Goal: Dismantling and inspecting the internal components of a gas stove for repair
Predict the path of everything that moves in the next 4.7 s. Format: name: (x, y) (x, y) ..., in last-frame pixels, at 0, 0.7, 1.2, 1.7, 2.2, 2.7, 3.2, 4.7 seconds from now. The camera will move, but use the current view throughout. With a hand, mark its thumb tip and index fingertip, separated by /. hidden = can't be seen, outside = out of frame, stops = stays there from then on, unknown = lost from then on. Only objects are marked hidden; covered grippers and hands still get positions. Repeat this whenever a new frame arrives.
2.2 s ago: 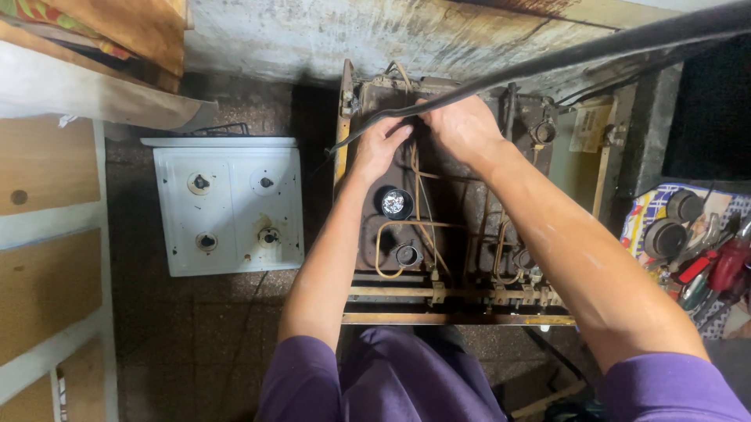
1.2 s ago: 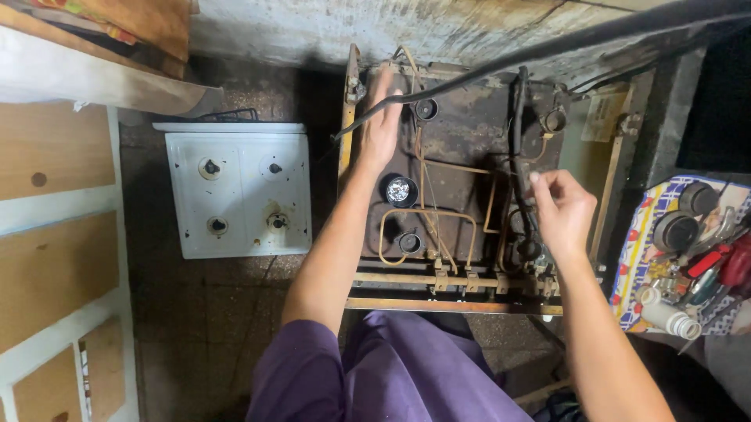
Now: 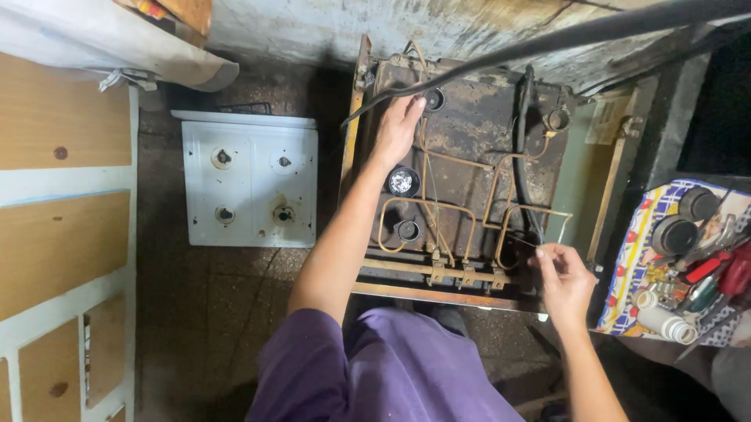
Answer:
thin metal cleaning wire: (524, 243) (446, 96) stops
right hand: (540, 249)/(541, 248) (457, 101)/(455, 96) (454, 100)/(453, 94) (455, 102)/(453, 96) (455, 104)/(453, 96) (438, 99)/(448, 101) (461, 101)/(464, 95) (456, 99)/(458, 93)

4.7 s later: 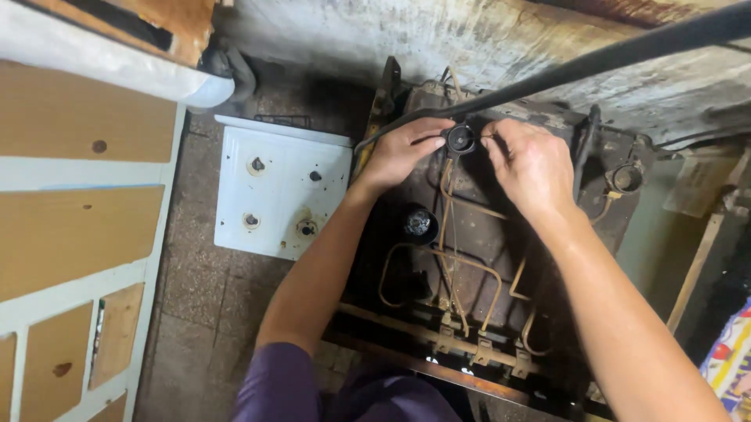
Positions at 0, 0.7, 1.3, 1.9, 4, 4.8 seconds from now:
thin metal cleaning wire: (475, 137) (475, 154) hidden hidden hidden hidden
right hand: (487, 144)/(490, 136) (486, 156)/(486, 151) (501, 135)/(493, 126) (475, 130)/(479, 136) (700, 248)/(692, 247) (658, 233)/(647, 238)

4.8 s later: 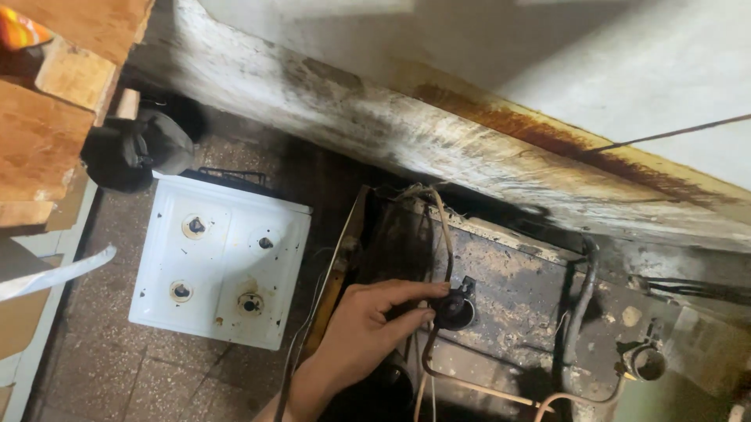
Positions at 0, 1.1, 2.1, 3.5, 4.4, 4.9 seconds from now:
thin metal cleaning wire: hidden outside (466, 320) (464, 322) (460, 319) hidden
right hand: (642, 368)/(628, 369) outside (486, 330)/(490, 331) (485, 332)/(482, 329) (484, 328)/(476, 322) (480, 313)/(460, 315)

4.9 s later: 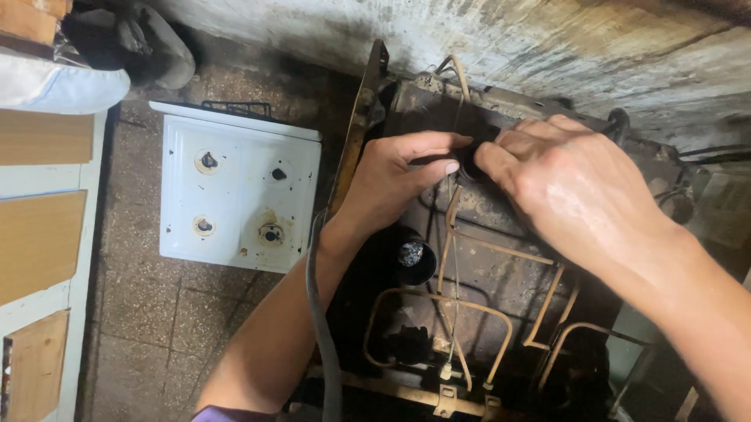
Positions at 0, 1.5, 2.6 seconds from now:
right hand: (515, 157)/(493, 162) (528, 182)/(489, 169) (530, 163)/(529, 190)

